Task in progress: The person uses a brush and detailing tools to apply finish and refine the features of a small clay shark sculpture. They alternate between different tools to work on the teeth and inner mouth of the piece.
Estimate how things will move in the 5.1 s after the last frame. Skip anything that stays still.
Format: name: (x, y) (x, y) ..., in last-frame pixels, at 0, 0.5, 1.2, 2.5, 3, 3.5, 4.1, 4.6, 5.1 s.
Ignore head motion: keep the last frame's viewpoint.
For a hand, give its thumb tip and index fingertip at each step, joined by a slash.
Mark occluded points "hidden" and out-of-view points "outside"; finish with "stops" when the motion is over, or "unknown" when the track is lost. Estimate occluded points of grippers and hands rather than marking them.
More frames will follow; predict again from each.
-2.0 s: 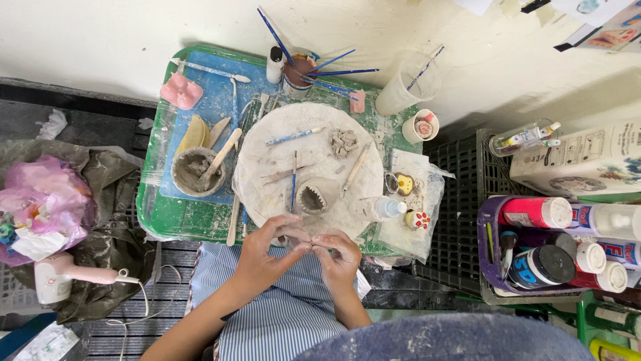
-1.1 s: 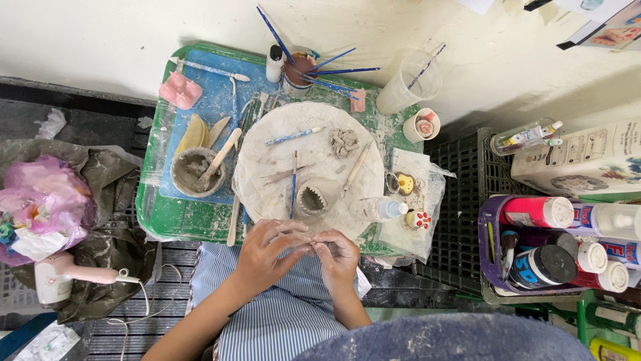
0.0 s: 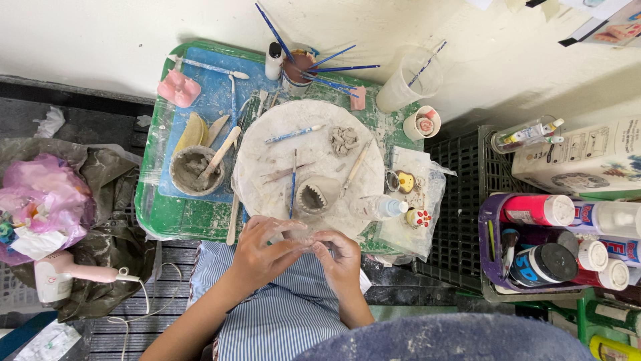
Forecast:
tiny piece of gray clay: (309, 242) (310, 243) (311, 242) (290, 227) (297, 228) (314, 239) (318, 242) stops
left hand: (301, 253)/(301, 244) (300, 251)/(302, 242) (300, 251)/(303, 240) (285, 231)/(287, 225) (291, 230)/(299, 223) (305, 241)/(311, 234) (310, 251)/(307, 242) stops
right hand: (314, 246)/(314, 239) (313, 246)/(317, 240) (313, 246)/(319, 240) (361, 141)/(358, 135) (403, 246)/(401, 248) (321, 240)/(325, 233) (321, 245)/(324, 240) stops

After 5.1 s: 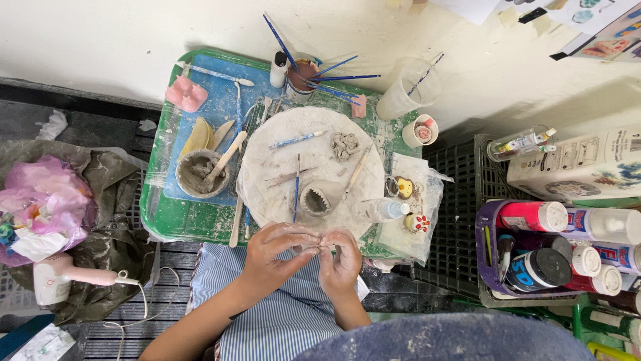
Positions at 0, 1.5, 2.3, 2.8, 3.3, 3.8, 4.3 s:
tiny piece of gray clay: (320, 246) (293, 219) (320, 234) (323, 242) (325, 244) (327, 250) (325, 250)
left hand: (313, 253)/(310, 241) (290, 222)/(294, 214) (313, 238)/(315, 229) (316, 246)/(315, 236) (315, 249)/(320, 238) (319, 255)/(328, 245) (319, 254)/(326, 246)
right hand: (320, 245)/(325, 241) (356, 140)/(350, 131) (322, 239)/(326, 233) (326, 243)/(331, 239) (328, 242)/(335, 236) (327, 255)/(334, 245) (326, 255)/(333, 248)

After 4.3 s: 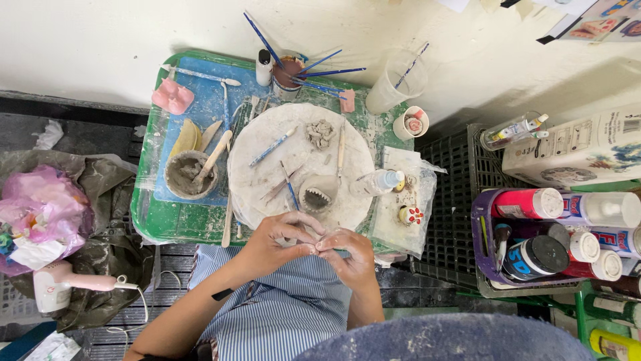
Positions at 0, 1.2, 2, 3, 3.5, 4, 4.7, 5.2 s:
small clear spray bottle: (377, 183) (377, 183) (385, 227) (406, 200) (372, 208) (364, 207) stops
thin metal detailing tool: (282, 183) (282, 183) (282, 183) (282, 183) (282, 183) (282, 183) (251, 145) (326, 244)
tiny piece of gray clay: (317, 248) (320, 248) (296, 230) (324, 216) (319, 214) (255, 209) (249, 208) (268, 230)
left hand: (311, 252)/(317, 243) (317, 250)/(322, 249) (292, 233)/(296, 228) (321, 218)/(320, 209) (315, 218)/(314, 207) (254, 212)/(252, 207) (242, 214)/(247, 206) (263, 230)/(265, 226)
right hand: (318, 252)/(324, 246) (370, 230)/(369, 217) (366, 226)/(380, 206) (384, 190)/(425, 184) (350, 202)/(391, 197) (298, 227)/(294, 209) (246, 144)/(241, 128) (317, 246)/(323, 234)

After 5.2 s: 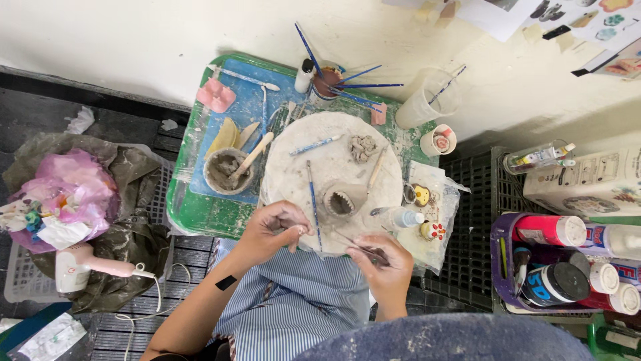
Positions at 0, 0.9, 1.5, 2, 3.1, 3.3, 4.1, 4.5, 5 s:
thin metal detailing tool: (361, 248) (364, 248) (372, 247) (380, 233) (385, 240) (391, 247) (364, 247) (366, 241) (368, 239)
tiny piece of gray clay: (304, 229) (329, 237) (333, 234) (326, 219) hidden hidden hidden hidden hidden
left hand: (300, 228)/(302, 224) (325, 239)/(326, 224) (329, 241)/(330, 218) (323, 226)/(325, 210) (332, 227)/(329, 214) (346, 228)/(341, 212) stops
right hand: (350, 248)/(357, 237) (363, 255)/(373, 248) (372, 252)/(381, 248) (379, 239)/(386, 238) (381, 245)/(390, 246) (388, 252)/(402, 256) (363, 256)/(377, 258) (366, 247)/(375, 250) (368, 247)/(379, 251)

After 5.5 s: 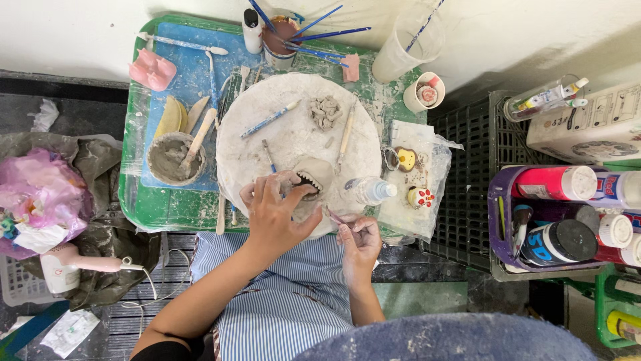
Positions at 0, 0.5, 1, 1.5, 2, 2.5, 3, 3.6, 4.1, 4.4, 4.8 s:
thin metal detailing tool: (340, 221) (338, 220) (337, 220) (338, 222) (332, 226) (329, 227) (339, 237) (352, 252) (359, 249) (357, 234) (349, 239)
left hand: (316, 207)/(307, 189) (318, 201)/(307, 191) (317, 202)/(307, 190) (317, 202)/(307, 188) (302, 209)/(292, 195) (298, 203)/(294, 188) (294, 204)/(293, 191) (289, 213)/(293, 196) (317, 246)/(312, 227) (314, 212)/(309, 195) (314, 213)/(309, 201)
right hand: (343, 226)/(356, 228) (341, 227)/(354, 229) (341, 227)/(354, 229) (343, 227)/(355, 229) (336, 230)/(349, 232) (333, 233)/(347, 234) (329, 238)/(347, 235) (337, 246)/(369, 242) (344, 243)/(351, 240) (344, 219)/(354, 221) (336, 219)/(342, 224)

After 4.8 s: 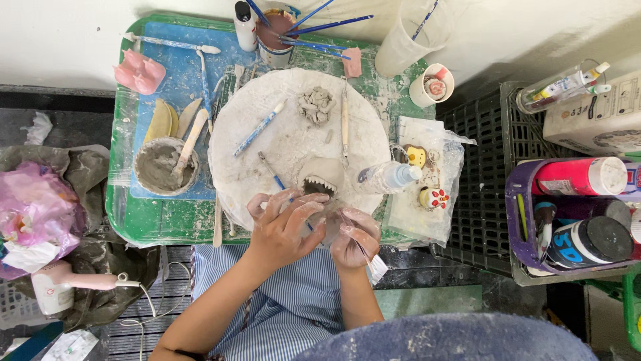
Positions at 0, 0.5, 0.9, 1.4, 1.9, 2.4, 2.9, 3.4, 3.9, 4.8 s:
thin metal detailing tool: (358, 243) (355, 238) (356, 236) (360, 237) (359, 241) (348, 246) (348, 245) (346, 244) (342, 240) (340, 235)
gray clay shark sculpture: (320, 180) (321, 181) (320, 181) (320, 181) (309, 181) (304, 180) stops
left hand: (321, 218)/(316, 204) (322, 218)/(316, 207) (322, 218)/(316, 207) (320, 218)/(314, 206) (302, 211)/(291, 194) (304, 207)/(296, 187) (305, 209)/(297, 187) stops
right hand: (344, 223)/(350, 227) (344, 225)/(352, 230) (346, 225)/(353, 228) (349, 227)/(357, 227) (348, 233)/(357, 231) (335, 240)/(344, 236) (335, 239)/(345, 235) (327, 228)/(342, 234) (325, 223)/(338, 230) (325, 221)/(338, 227)

